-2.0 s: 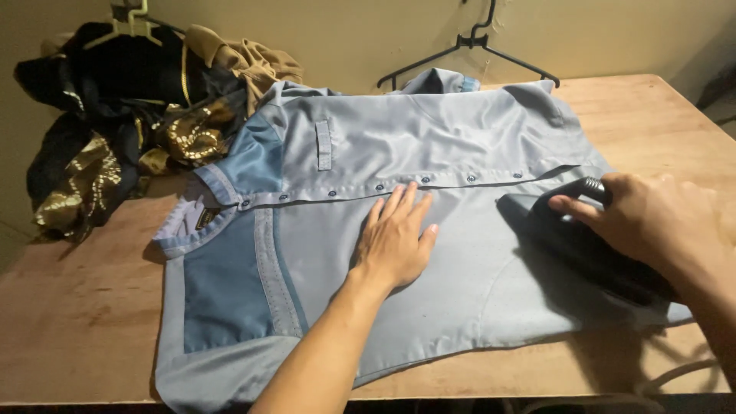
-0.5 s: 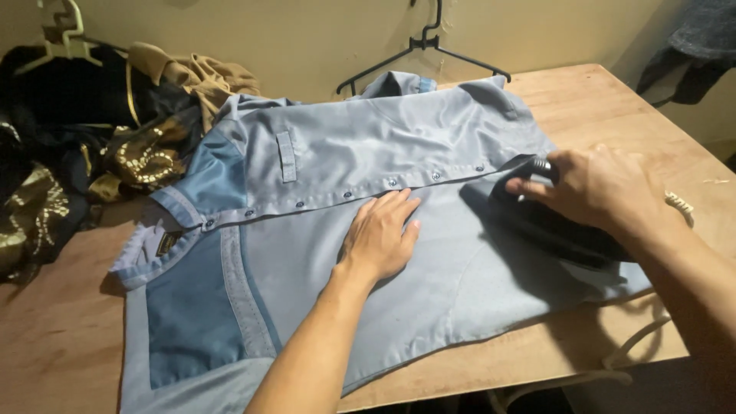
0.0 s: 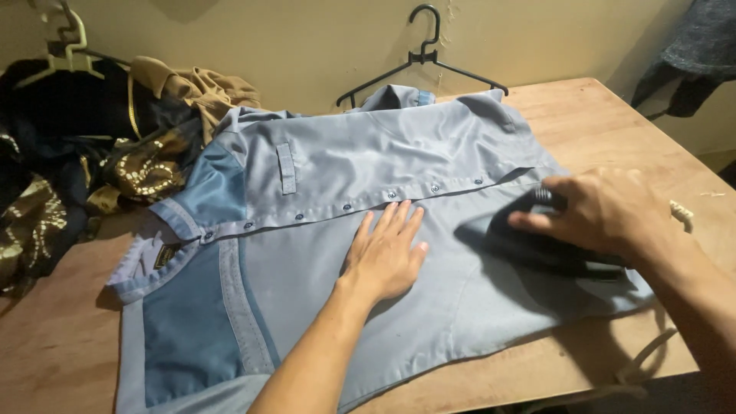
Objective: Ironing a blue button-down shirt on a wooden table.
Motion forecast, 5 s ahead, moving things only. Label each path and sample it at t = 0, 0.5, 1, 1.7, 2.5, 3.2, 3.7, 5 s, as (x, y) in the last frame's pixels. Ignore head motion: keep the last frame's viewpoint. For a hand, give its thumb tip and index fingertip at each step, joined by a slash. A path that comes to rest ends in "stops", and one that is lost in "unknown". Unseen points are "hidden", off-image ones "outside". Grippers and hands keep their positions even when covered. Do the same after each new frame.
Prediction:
black clothes iron: (550, 238) (522, 246) (485, 246) (444, 251) (401, 251) (393, 248) (387, 236) (386, 242)
left hand: (424, 246)/(419, 211) (441, 263)/(423, 210) (382, 248)/(388, 218) (348, 236)/(344, 247) (318, 218)/(333, 227) (324, 229)/(322, 236) (319, 225)/(318, 222) (303, 220)/(317, 220)
right hand: (513, 222)/(563, 213) (495, 236)/(542, 220) (460, 241)/(505, 218) (426, 249)/(450, 224) (370, 252)/(401, 227) (348, 244)/(382, 221) (337, 231)/(375, 213) (336, 235)/(378, 217)

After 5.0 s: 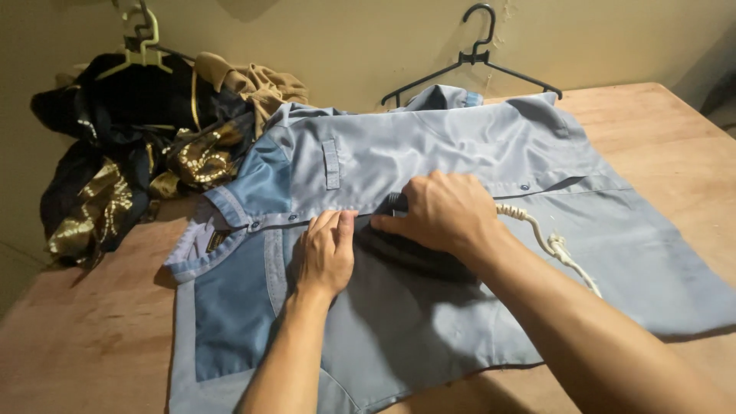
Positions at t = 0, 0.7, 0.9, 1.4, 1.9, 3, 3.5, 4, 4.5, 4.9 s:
black clothes iron: (428, 241) (442, 250) (469, 263) (545, 254) (588, 249) (713, 266) (715, 247) (701, 243) (699, 241) (667, 246)
left hand: (345, 214)/(357, 216) (357, 217)/(359, 221) (369, 225)/(362, 222) (454, 256)/(444, 225) (460, 260)/(449, 221) (467, 262)/(458, 222) (576, 260)/(563, 218) (575, 259)/(564, 218) (577, 261)/(563, 219) (579, 261)/(554, 206)
right hand: (379, 231)/(420, 216) (408, 234)/(442, 221) (434, 242)/(472, 236) (500, 214)/(542, 222) (536, 202)/(591, 216) (677, 200)/outside (671, 188)/outside (654, 185)/(728, 211) (651, 185)/(719, 206) (624, 221)/(693, 220)

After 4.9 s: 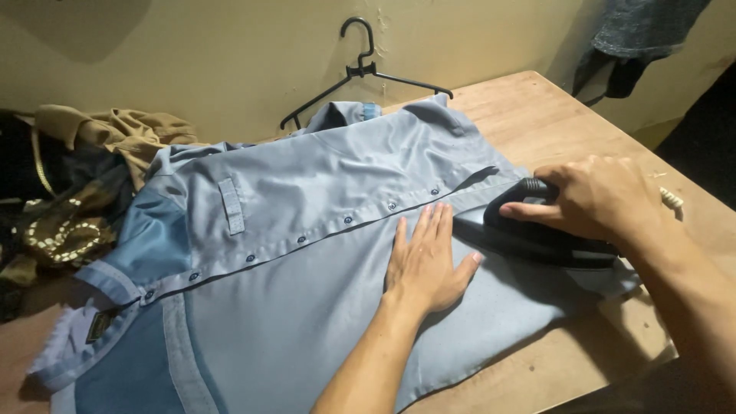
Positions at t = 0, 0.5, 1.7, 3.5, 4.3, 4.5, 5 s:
black clothes iron: (541, 228) (525, 230) (486, 228) (493, 223) (490, 234) (488, 256) (477, 251)
left hand: (476, 256)/(447, 207) (424, 256)/(410, 230) (405, 255)/(395, 230) (334, 180)/(327, 174) (390, 278)/(374, 243) (390, 286)/(375, 242) (409, 308)/(372, 246)
right hand: (502, 212)/(556, 199) (489, 222)/(535, 205) (455, 222)/(499, 205) (457, 41)/(458, 30) (451, 240)/(497, 214) (452, 256)/(495, 228) (438, 252)/(471, 224)

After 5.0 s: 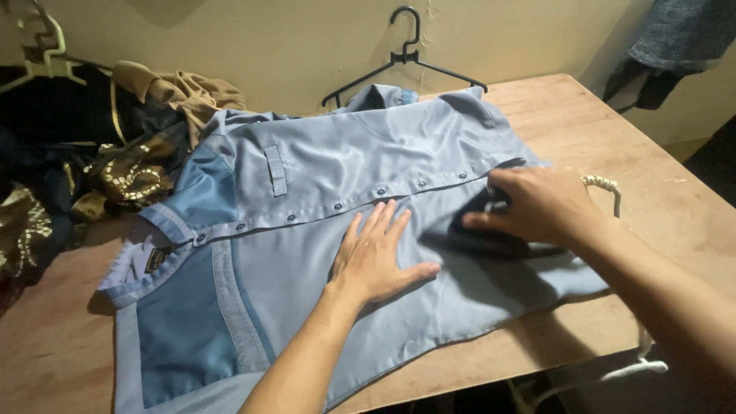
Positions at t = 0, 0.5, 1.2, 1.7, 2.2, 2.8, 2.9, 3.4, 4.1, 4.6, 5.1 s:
black clothes iron: (508, 224) (480, 233) (484, 210) (512, 216) (514, 215) (499, 217) (488, 234) (517, 210) (601, 199) (625, 208) (683, 200)
left hand: (439, 269)/(406, 214) (434, 274)/(404, 214) (416, 244)/(409, 218) (403, 230)/(398, 216) (388, 240)/(387, 216) stops
right hand: (471, 222)/(505, 200) (479, 226)/(469, 199) (428, 257)/(452, 197) (451, 253)/(482, 233) (454, 248)/(489, 239) (437, 250)/(484, 233) (450, 288)/(469, 241) (454, 237)/(497, 233) (512, 209)/(564, 207) (534, 223)/(587, 221) (589, 195)/(648, 196)

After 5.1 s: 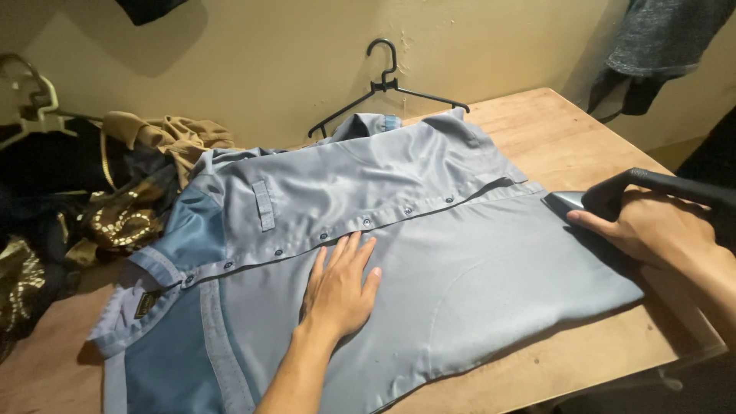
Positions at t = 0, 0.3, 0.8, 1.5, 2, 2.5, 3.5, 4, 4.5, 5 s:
black clothes iron: (650, 216) (648, 197) (641, 191) (595, 196) stops
blue button-down shirt: (343, 253) (343, 253) (343, 253) (349, 254) (339, 262) (339, 259) (372, 226) (376, 229) (372, 230) (329, 245)
left hand: (375, 272)/(372, 241) (375, 273)/(371, 242) (375, 273)/(372, 243) (207, 315)/(182, 308) (163, 346)/(121, 351) (121, 326)/(135, 335) (277, 231)/(269, 245) (245, 212)/(258, 221) (73, 231)/(111, 227) outside
right hand: (568, 212)/(628, 208) (577, 189)/(632, 179) (582, 199)/(644, 202) (441, 281)/(447, 247) (302, 370)/(302, 310) outside/(330, 408) (313, 226)/(318, 239) (273, 284)/(286, 243) (353, 274)/(328, 240) (417, 272)/(429, 263)

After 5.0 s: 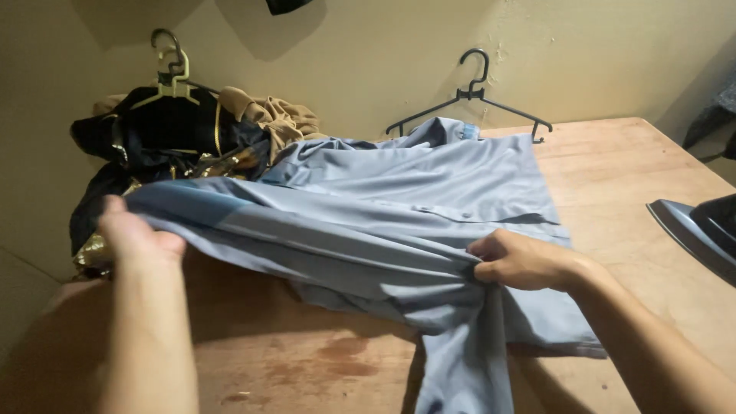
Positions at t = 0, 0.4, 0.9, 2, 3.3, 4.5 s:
blue button-down shirt: (397, 236) (405, 237) (402, 229) (409, 223) (365, 206) (349, 240)
left hand: (117, 193)/(135, 179) (326, 274)/(277, 248) (314, 249)/(294, 231) (421, 220)/(399, 197) (319, 142)/(304, 133) (240, 310)/(252, 278)
right hand: (486, 274)/(500, 267) (516, 202)/(507, 215) (502, 287)/(523, 265) (500, 261)/(461, 236) (529, 305)/(537, 296) (628, 252)/(632, 255)

